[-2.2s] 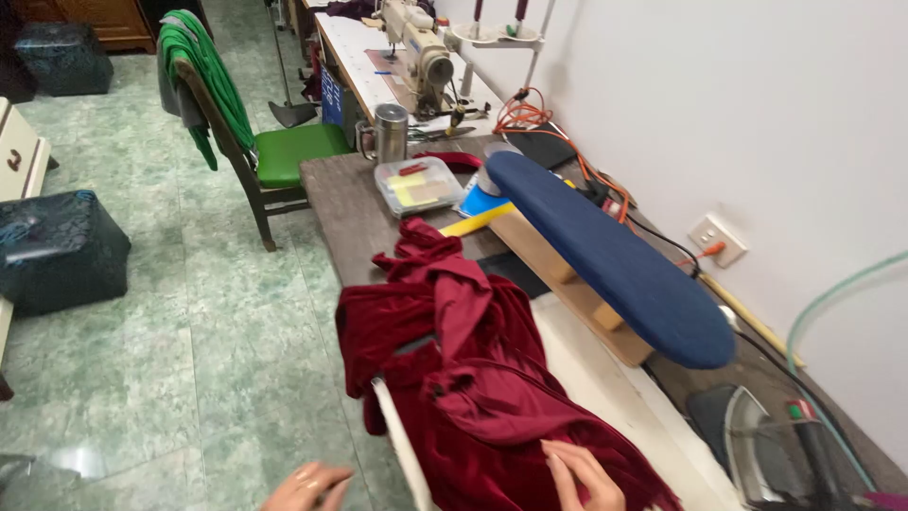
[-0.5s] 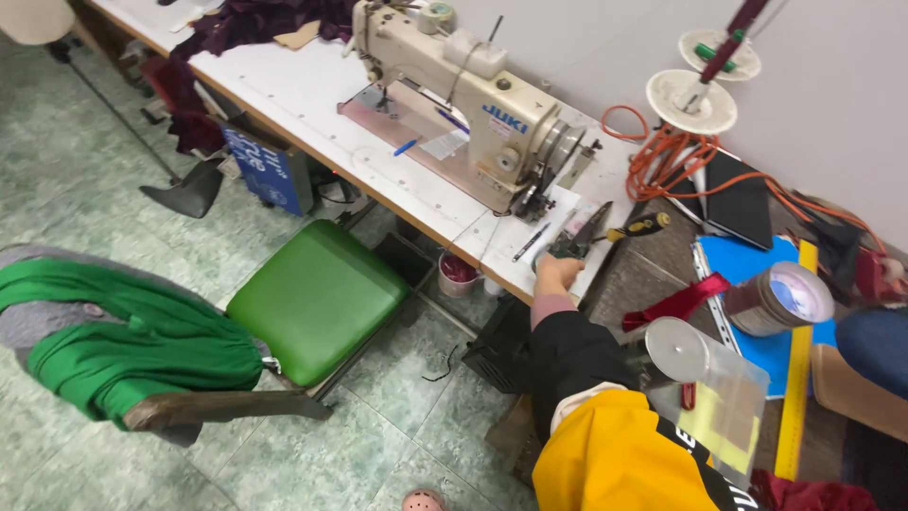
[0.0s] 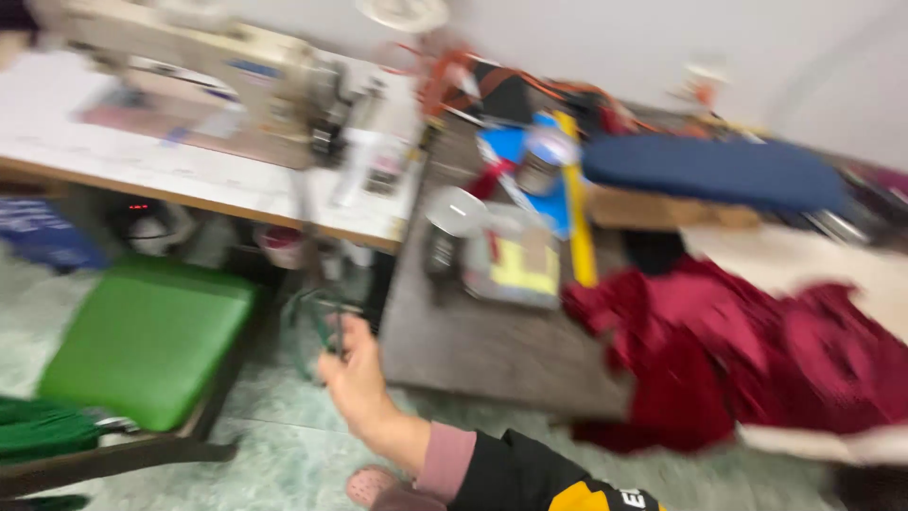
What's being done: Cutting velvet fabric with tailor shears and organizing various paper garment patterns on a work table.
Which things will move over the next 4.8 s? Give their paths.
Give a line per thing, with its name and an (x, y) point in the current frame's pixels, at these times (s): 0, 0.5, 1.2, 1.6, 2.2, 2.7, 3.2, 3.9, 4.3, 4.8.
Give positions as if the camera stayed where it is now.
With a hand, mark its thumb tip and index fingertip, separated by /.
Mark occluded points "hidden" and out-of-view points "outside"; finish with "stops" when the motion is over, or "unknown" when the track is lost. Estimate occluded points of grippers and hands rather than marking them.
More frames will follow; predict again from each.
green-handled tailor shears: (312, 270) outside outside outside outside outside stops
right hand: (319, 357)/(326, 320) outside outside outside outside outside outside outside outside outside

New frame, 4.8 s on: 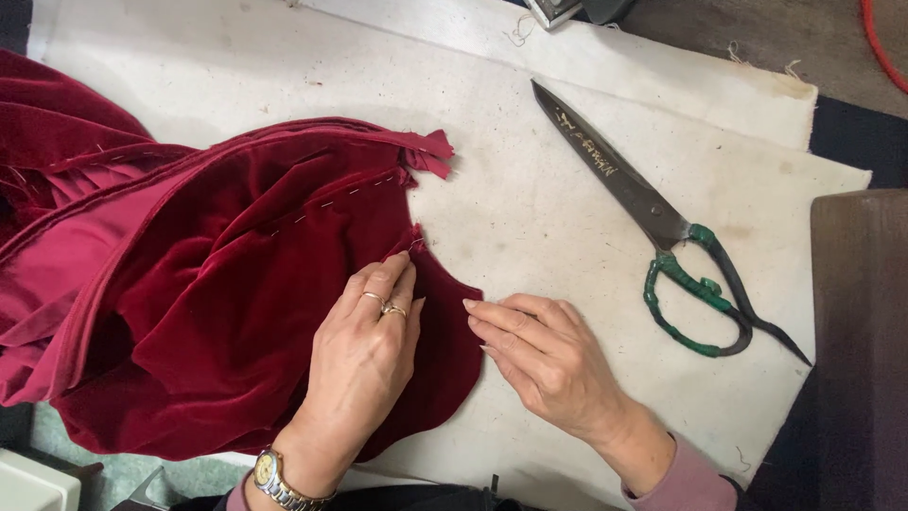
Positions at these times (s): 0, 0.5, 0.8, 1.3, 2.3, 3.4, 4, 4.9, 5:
left hand: (418, 297)/(414, 266) (435, 350)/(435, 296) (425, 323)/(423, 283) (421, 292)/(414, 258) (406, 295)/(427, 253) (417, 295)/(417, 263) (416, 305)/(411, 272) (408, 272)/(408, 264) (406, 262)/(407, 256)

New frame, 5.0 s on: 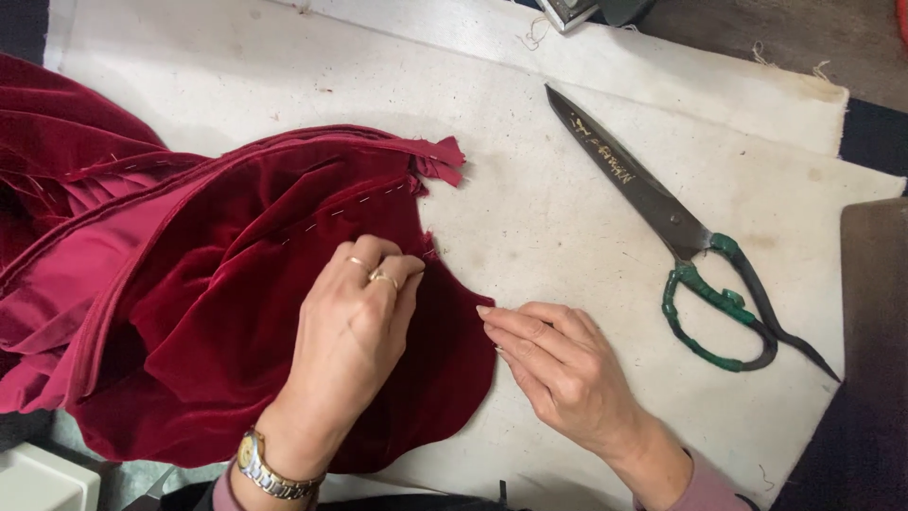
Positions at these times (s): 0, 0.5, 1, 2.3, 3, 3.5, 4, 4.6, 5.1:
left hand: (416, 271)/(417, 265) (413, 258)/(411, 242) (409, 278)/(408, 253) (400, 300)/(414, 268) (406, 288)/(409, 267) (406, 288)/(421, 260) (397, 280)/(408, 243) (374, 269)/(395, 233) (376, 271)/(394, 227)

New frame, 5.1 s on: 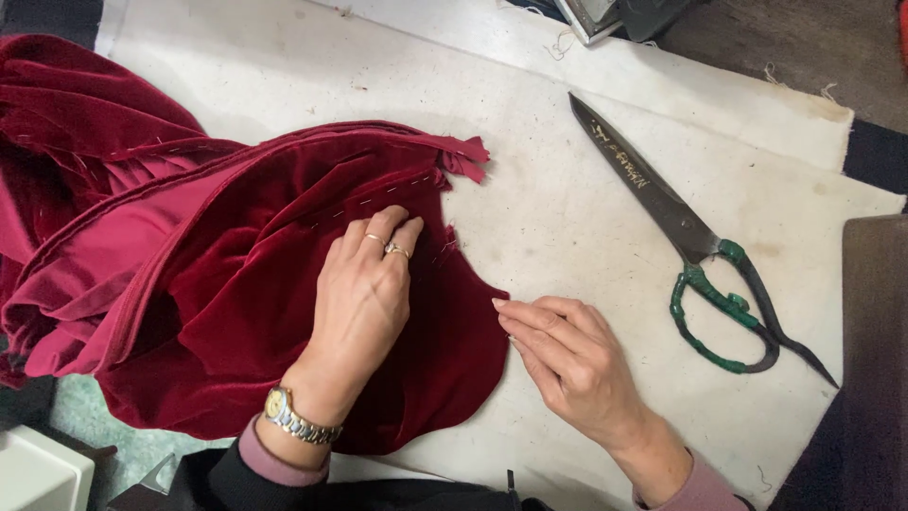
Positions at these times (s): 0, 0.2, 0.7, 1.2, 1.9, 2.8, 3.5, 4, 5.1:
left hand: (397, 259)/(417, 218) (391, 254)/(414, 214) (421, 278)/(438, 252) (423, 267)/(435, 243) (380, 251)/(410, 209) (429, 297)/(447, 259) (476, 316)/(450, 271) (468, 335)/(469, 299) (465, 326)/(442, 309)
right hand: (513, 332)/(500, 315) (512, 330)/(500, 315) (515, 331)/(500, 314) (515, 329)/(500, 314) (516, 328)/(501, 313) (516, 332)/(501, 316) (513, 337)/(498, 327) (514, 335)/(499, 326) (662, 305)/(657, 281)

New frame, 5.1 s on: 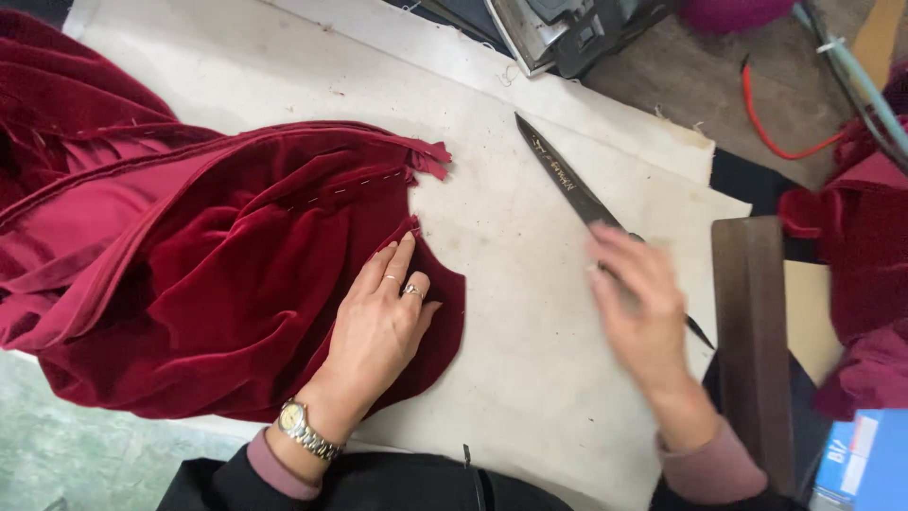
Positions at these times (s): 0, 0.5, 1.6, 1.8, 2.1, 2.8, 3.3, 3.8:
green-handled tailor shears: (603, 224) (606, 234) (593, 357) (586, 355) (578, 356) stops
right hand: (592, 268)/(588, 250) (620, 294)/(625, 227) (623, 386)/(628, 408) (609, 382)/(626, 406) (593, 381)/(618, 399) (589, 370)/(610, 395) stops

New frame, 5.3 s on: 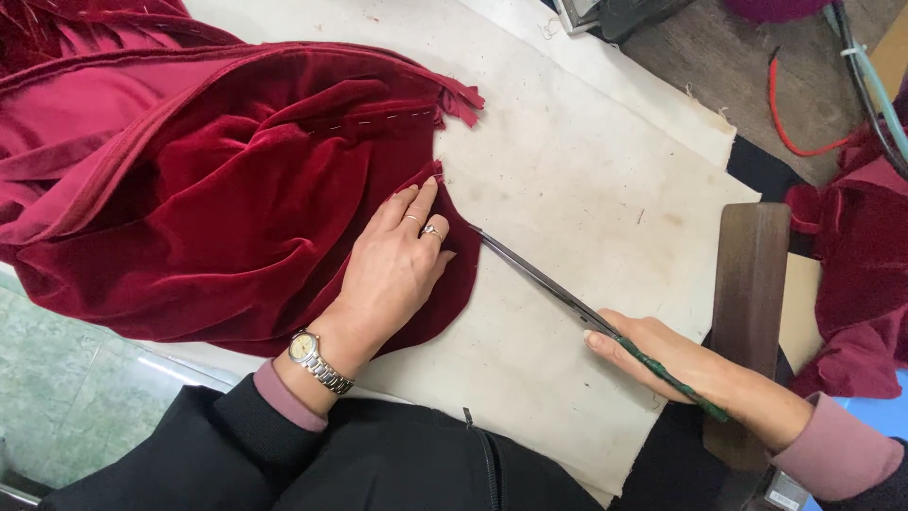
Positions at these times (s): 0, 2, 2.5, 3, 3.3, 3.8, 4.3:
green-handled tailor shears: (585, 312) (626, 224) stops
blue document folder: (877, 417) (877, 417) (877, 417) (842, 383) (834, 369) (885, 386) (829, 336)
right hand: (591, 329)/(611, 355) (735, 331)/(766, 309) outside outside outside outside outside

